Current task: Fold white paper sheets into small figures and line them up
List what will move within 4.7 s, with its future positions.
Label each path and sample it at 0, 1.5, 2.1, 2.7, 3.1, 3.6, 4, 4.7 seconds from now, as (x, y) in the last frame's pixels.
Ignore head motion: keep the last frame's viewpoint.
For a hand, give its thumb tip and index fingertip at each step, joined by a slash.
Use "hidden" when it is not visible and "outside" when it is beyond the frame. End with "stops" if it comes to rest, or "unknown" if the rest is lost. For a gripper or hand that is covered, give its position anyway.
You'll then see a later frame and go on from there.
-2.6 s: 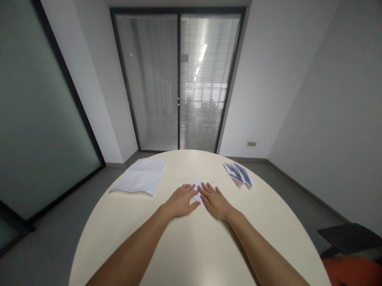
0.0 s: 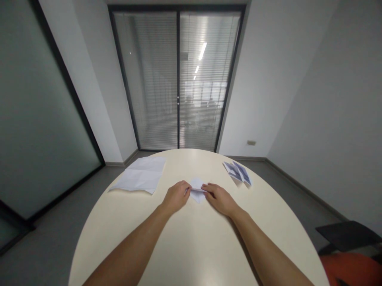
folded white paper boat: (198, 190) (196, 192) (198, 192) (200, 197) (199, 203) (196, 192) (197, 183) (197, 186)
left hand: (189, 189)/(192, 190) (185, 190)/(195, 185) (188, 191)/(196, 190) (192, 193)/(196, 194) (194, 190)/(196, 185) (186, 182)/(188, 182) (185, 180)/(186, 180) (184, 186)/(187, 185)
right hand: (206, 192)/(200, 188) (207, 190)/(201, 187) (207, 189)/(203, 186) (207, 186)/(207, 186) (202, 188)/(202, 182) (204, 187)/(206, 178) (202, 190)/(208, 173) (211, 190)/(202, 186)

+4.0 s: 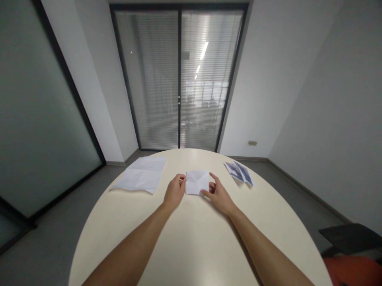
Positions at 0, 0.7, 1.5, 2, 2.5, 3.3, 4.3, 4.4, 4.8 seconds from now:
left hand: (185, 179)/(186, 180) (185, 185)/(188, 184) (191, 191)/(193, 192) (191, 189)/(193, 187) (191, 187)/(194, 176) (191, 187)/(193, 187) (194, 192)/(197, 188) stops
right hand: (203, 190)/(209, 173) (212, 190)/(203, 186) (215, 193)/(206, 188) (206, 190)/(202, 188) (206, 189)/(202, 189) (206, 190)/(200, 180) (203, 194)/(197, 188) (203, 194)/(196, 189) (202, 195)/(194, 193)

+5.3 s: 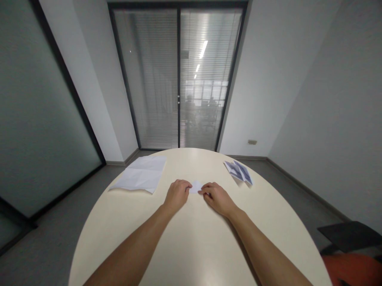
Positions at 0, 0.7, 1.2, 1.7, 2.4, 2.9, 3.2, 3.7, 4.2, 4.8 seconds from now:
left hand: (187, 188)/(193, 187) (191, 191)/(193, 188) (192, 189)/(192, 188) (192, 188)/(193, 188) (190, 185)/(194, 178) (189, 185)/(193, 181) (189, 186)/(192, 185) (193, 190)/(196, 188) stops
right hand: (205, 194)/(198, 193) (206, 191)/(201, 190) (206, 190)/(203, 187) (207, 186)/(205, 180) (206, 185)/(203, 177) (206, 187)/(201, 178) (207, 190)/(199, 182) (203, 196)/(194, 188) (201, 198)/(195, 187) (196, 203)/(197, 185)

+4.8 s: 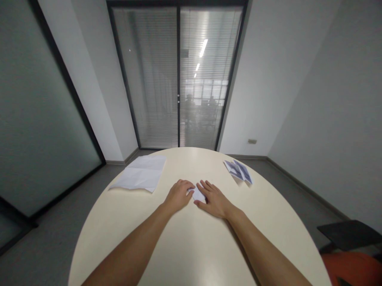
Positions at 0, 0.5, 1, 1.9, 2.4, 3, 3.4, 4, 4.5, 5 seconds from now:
folded white paper boat: (198, 193) (198, 189) (197, 184) (199, 186) (199, 187) (199, 188) (198, 185) (195, 178) (198, 182) (196, 185)
left hand: (193, 191)/(196, 189) (193, 187)/(193, 183) (191, 182)/(192, 178) (194, 187)/(196, 185) (193, 184)/(196, 182) (192, 182)/(195, 184) (186, 177)/(188, 177) (181, 173)/(180, 173) (186, 178)/(186, 176) (190, 180)/(186, 173)
right hand: (195, 203)/(197, 184) (197, 202)/(196, 178) (203, 186)/(202, 177) (201, 190)/(201, 189) (203, 185)/(200, 178) (204, 181)/(199, 181) (210, 178)/(205, 176) (213, 180)/(210, 176) (198, 193)/(202, 174) (203, 185)/(200, 181)

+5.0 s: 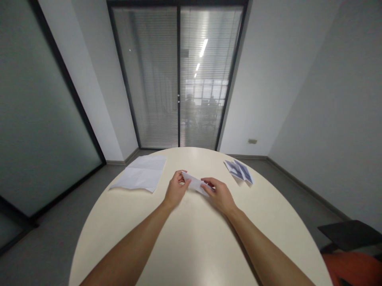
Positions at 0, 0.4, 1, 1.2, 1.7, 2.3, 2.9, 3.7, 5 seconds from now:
left hand: (191, 180)/(187, 173) (191, 184)/(185, 165) (191, 188)/(194, 185) (193, 192)/(195, 182) (190, 189)/(185, 179) (189, 187)/(184, 178) (188, 188)/(186, 179) (185, 187)/(189, 183) (181, 178)/(184, 173)
right hand: (203, 185)/(201, 181) (203, 186)/(200, 181) (197, 196)/(190, 191) (197, 197)/(193, 185) (203, 193)/(201, 183) (206, 189)/(204, 183) (199, 196)/(197, 185) (206, 193)/(207, 185) (209, 182)/(205, 179)

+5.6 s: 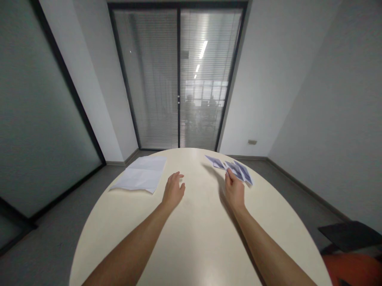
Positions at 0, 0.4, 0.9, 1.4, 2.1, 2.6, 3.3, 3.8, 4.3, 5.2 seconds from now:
folded white paper boat: (217, 164) (220, 170) (223, 171) stops
creased white paper sheet: (141, 175) (141, 175) (141, 175) (141, 175) (157, 176) (180, 189) (199, 200) (197, 214) (199, 216) (189, 201)
left hand: (182, 184)/(184, 177) (182, 184)/(184, 177) (183, 185)/(184, 178) (182, 186)/(182, 178) (190, 189)/(185, 183) (192, 192)/(182, 181) (205, 205)/(198, 192) (192, 197)/(194, 185) (198, 200)/(198, 187) (183, 187)/(181, 179)
right hand: (227, 174)/(227, 169) (226, 178)/(224, 176) (227, 182)/(229, 180) (226, 183)/(224, 175) (210, 187)/(207, 179) (203, 190)/(199, 181) (202, 191)/(199, 184) (196, 201)/(194, 196) (202, 192)/(203, 182) (201, 195)/(199, 185)

